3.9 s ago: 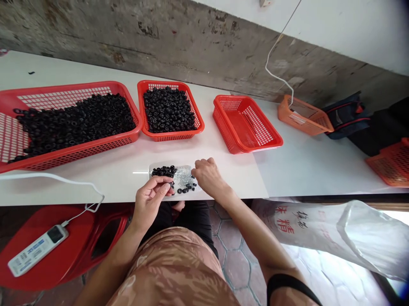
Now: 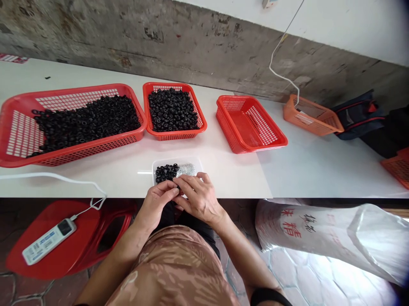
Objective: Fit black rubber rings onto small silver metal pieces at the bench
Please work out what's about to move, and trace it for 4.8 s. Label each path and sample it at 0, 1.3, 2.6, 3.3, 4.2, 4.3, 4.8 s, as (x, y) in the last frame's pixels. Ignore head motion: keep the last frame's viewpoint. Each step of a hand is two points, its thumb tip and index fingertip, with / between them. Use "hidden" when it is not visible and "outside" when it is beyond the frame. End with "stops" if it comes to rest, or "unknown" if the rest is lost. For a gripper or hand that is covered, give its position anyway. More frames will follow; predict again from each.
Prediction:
left hand: (180, 189)/(179, 193) (182, 189)/(182, 192) (183, 192)/(184, 200) (180, 193)/(180, 199) (182, 191)/(180, 189) (181, 189)/(179, 190) (180, 191)/(181, 193)
right hand: (174, 193)/(173, 180) (175, 193)/(173, 181) (178, 195)/(177, 188) (175, 198)/(174, 184) (185, 190)/(180, 180) (185, 189)/(180, 179) (179, 196)/(174, 181)

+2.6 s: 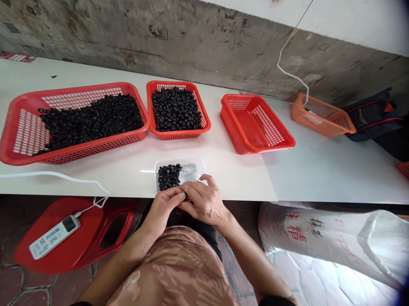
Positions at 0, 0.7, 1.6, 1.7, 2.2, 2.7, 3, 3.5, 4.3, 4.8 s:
black rubber ring: (185, 196) hidden (183, 191) (181, 190) (181, 197) (181, 205) (184, 200) (186, 203) (185, 200) (186, 198)
left hand: (186, 194)/(186, 201) (182, 194)/(182, 201) (184, 193)/(182, 190) (183, 190)/(181, 191) (182, 193)/(184, 194) (181, 202)/(185, 203) (184, 202)/(184, 210) (186, 203)/(186, 212) (188, 202)/(189, 195) (188, 198)/(187, 207)
right hand: (180, 196)/(179, 189) (177, 200)/(176, 185) (187, 192)/(182, 181) (187, 191)/(182, 180) (181, 197)/(176, 182) (176, 209)/(174, 193) (181, 206)/(177, 192) (181, 210)/(176, 195) (185, 204)/(181, 190) (184, 203)/(181, 188)

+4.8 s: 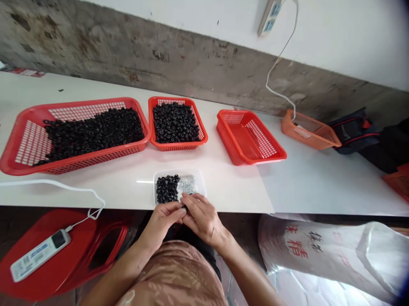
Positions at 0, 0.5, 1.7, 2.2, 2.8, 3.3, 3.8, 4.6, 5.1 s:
right hand: (183, 214)/(180, 198) (188, 214)/(181, 201) (199, 173)/(197, 174) (178, 182)/(179, 182) (185, 188)/(182, 191) (178, 178)/(181, 178) (173, 179)/(175, 182) (184, 180)/(184, 181) (180, 187)/(179, 191)

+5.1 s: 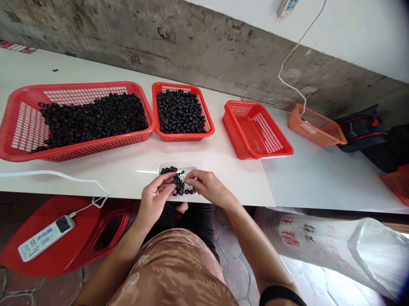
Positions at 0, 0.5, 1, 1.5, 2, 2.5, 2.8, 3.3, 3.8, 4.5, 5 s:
black rubber ring: hidden (181, 186) (185, 202) (181, 193) (180, 193) (181, 190) (181, 192) (185, 192) (183, 191) (187, 195) (186, 198)
left hand: (176, 184)/(176, 175) (178, 189)/(181, 184) (186, 202)/(188, 198) (180, 194)/(179, 190) (180, 192)/(179, 192) (182, 192)/(184, 187) (183, 193)/(183, 196) (184, 194)/(183, 183) (183, 193)/(179, 182) (187, 195)/(188, 194) (182, 196)/(182, 200)
right hand: (186, 180)/(184, 183) (186, 188)/(184, 190) (186, 200)/(188, 202) (187, 170)/(186, 171) (184, 171)/(184, 172) (186, 193)/(177, 189) (188, 194)/(176, 187) (190, 191)/(182, 188) (189, 194)/(180, 187) (183, 203)/(182, 188) (176, 205)/(176, 189)

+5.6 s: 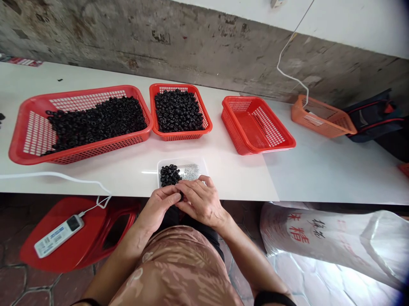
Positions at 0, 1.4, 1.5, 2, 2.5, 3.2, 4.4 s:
black rubber ring: (181, 196) (183, 195) (184, 195) (185, 198) (198, 192) hidden hidden
left hand: (183, 195)/(186, 195) (183, 196)/(185, 197) (184, 197)/(184, 200) (186, 199)/(186, 205) (177, 187)/(183, 186) (175, 186)/(178, 185) (174, 186)/(174, 178)
right hand: (176, 202)/(174, 187) (179, 196)/(177, 185) (180, 198)/(178, 188) (181, 201)/(180, 197) (191, 196)/(191, 189) (202, 156)/(199, 156) (178, 177)/(176, 176)

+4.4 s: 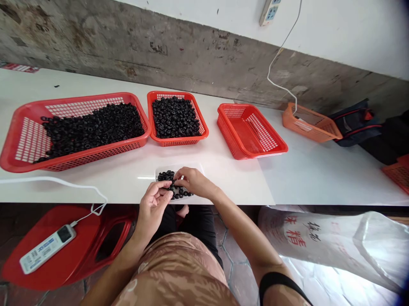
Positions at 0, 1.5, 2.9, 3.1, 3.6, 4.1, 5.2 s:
black rubber ring: hidden hidden hidden hidden (182, 179) (183, 185) (165, 226)
small silver metal piece: hidden hidden (190, 177) (194, 177) (195, 179) (187, 185) hidden
left hand: (172, 191)/(172, 183) (176, 187)/(176, 188) (187, 177)/(187, 181) (188, 176)/(187, 182) (185, 180)/(185, 173) (184, 186)/(186, 181) (165, 227)/(167, 225)
right hand: (176, 182)/(174, 181) (183, 183)/(181, 185) (193, 177)/(190, 178) (196, 177)/(194, 177) (197, 179)/(195, 183) (189, 186)/(187, 192) (181, 179)/(177, 180)

